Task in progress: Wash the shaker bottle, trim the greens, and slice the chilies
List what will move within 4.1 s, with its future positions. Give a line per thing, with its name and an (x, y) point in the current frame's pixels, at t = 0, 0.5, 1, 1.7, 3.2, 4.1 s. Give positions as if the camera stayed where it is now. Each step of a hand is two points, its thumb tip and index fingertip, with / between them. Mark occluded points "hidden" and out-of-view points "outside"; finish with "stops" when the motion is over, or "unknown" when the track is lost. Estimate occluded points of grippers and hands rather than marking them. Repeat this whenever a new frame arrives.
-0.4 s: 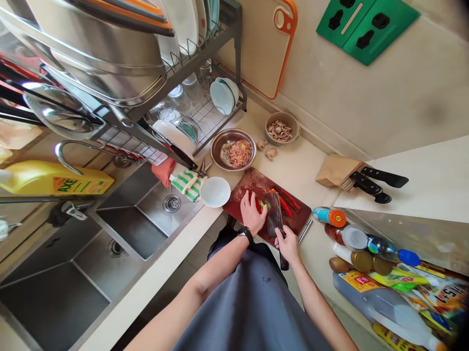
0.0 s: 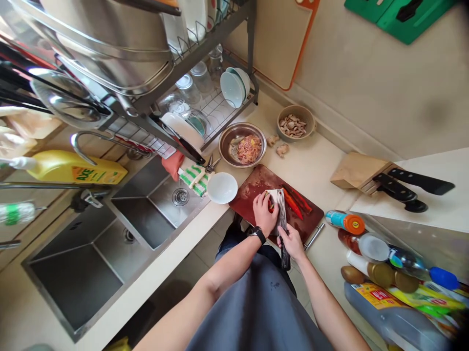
small white bowl: (222, 187) (222, 187) (222, 187) (226, 188) (301, 169) (302, 171)
cleaver with dark handle: (282, 218) (279, 217) (248, 199) (299, 220) (315, 242) (315, 236)
pile of sliced chilies: (271, 204) (268, 203) (220, 187) hidden (299, 170) (301, 171)
left hand: (274, 203)/(270, 194) (270, 202)/(271, 196) (224, 183)/(227, 180) (228, 180)/(227, 183) (290, 170)/(288, 170) (278, 208)/(277, 201)
right hand: (277, 225)/(277, 230) (273, 228)/(274, 231) (246, 208)/(248, 214) (299, 234)/(296, 239) (317, 264)/(310, 272) (317, 254)/(310, 262)

